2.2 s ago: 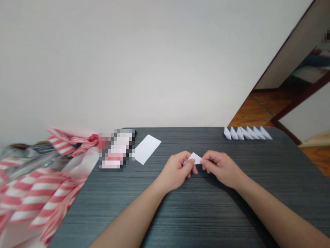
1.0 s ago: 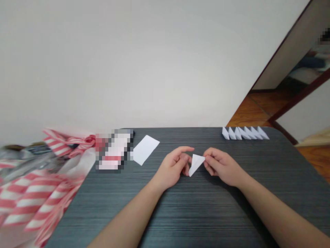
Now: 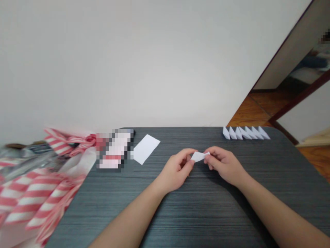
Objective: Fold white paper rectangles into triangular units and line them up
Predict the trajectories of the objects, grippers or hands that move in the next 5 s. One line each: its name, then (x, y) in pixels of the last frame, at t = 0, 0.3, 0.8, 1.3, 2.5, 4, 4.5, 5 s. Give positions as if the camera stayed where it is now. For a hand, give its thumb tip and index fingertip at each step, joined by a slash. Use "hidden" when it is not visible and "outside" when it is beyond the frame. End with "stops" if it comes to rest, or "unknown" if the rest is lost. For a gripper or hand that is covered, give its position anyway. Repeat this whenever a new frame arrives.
left hand: (195, 162)/(197, 156) (195, 160)/(198, 159) (195, 161)/(197, 162) (196, 164)/(204, 160) (195, 160)/(199, 163) stops

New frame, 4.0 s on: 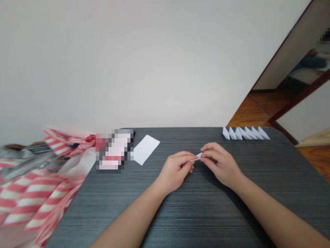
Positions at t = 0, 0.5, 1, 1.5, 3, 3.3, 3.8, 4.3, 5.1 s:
folded white paper piece: (197, 157) (197, 158) (197, 156) (197, 156) (193, 162) (191, 163) (191, 164) stops
left hand: (194, 162)/(202, 162) (195, 162)/(202, 163) (194, 161)/(201, 163) (195, 161)/(201, 163) (197, 164)/(199, 170) stops
right hand: (203, 159)/(201, 160) (203, 158)/(200, 161) (204, 157)/(202, 159) (205, 157)/(202, 159) (199, 163)/(200, 168) (201, 163)/(199, 166) (203, 164)/(197, 169) (201, 160)/(199, 165) (200, 162)/(203, 170)

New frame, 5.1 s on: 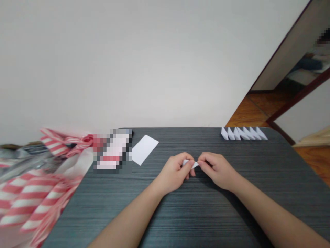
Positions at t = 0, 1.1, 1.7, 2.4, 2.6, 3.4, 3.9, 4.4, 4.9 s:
folded white paper piece: (192, 164) (194, 158) (195, 154) (195, 158) (195, 158) (198, 162) stops
left hand: (195, 162)/(195, 168) (192, 159)/(194, 162) (190, 156)/(190, 158) (191, 159)/(190, 168) (192, 160)/(190, 169) (199, 169)/(198, 160) stops
right hand: (199, 162)/(201, 170) (203, 159)/(206, 167) (205, 157)/(208, 164) (203, 159)/(207, 168) (203, 159)/(208, 168) (203, 156)/(207, 167) (198, 165)/(198, 166) (199, 165)/(196, 158) (201, 163)/(196, 157)

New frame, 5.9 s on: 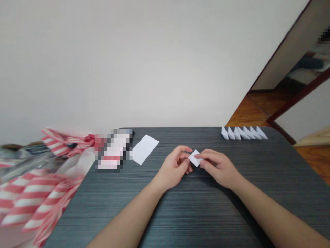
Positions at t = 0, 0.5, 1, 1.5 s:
left hand: (192, 160)/(192, 152) (195, 161)/(195, 159) (196, 164)/(196, 163) (194, 165)/(194, 166)
right hand: (201, 162)/(194, 162) (198, 163)/(195, 156) (197, 163)/(202, 170) (199, 162)/(202, 170)

